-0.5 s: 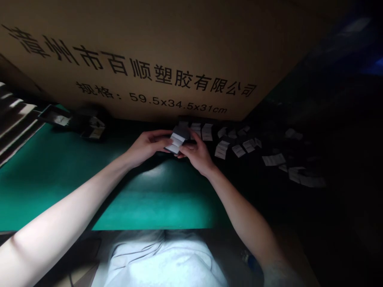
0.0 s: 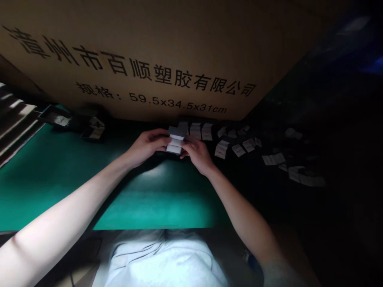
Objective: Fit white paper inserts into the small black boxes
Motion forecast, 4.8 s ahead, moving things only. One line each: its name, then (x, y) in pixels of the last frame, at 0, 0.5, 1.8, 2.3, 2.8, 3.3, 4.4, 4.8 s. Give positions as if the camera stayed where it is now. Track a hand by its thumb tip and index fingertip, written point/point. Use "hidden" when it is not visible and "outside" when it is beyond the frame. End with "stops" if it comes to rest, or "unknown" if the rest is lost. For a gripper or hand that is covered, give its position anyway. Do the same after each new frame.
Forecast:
small black box with white paper inserts: (175, 142) (175, 142) (177, 145) (178, 154) (235, 171) (267, 159) (262, 155) (262, 155)
small open black box: (94, 129) (94, 129) (94, 129) (94, 129) (94, 129) (94, 129) (84, 111) (101, 118)
left hand: (173, 139)/(173, 135) (174, 140)/(172, 135) (173, 135)/(173, 141) (175, 137)/(171, 146) (173, 137)/(171, 147) (170, 135)/(169, 146) (84, 110)/(82, 100) (99, 116)/(105, 109)
right hand: (179, 143)/(179, 142) (179, 143)/(178, 141) (176, 141)/(177, 141) (180, 146)/(181, 146) (236, 167)/(235, 163) (268, 156)/(269, 158) unknown

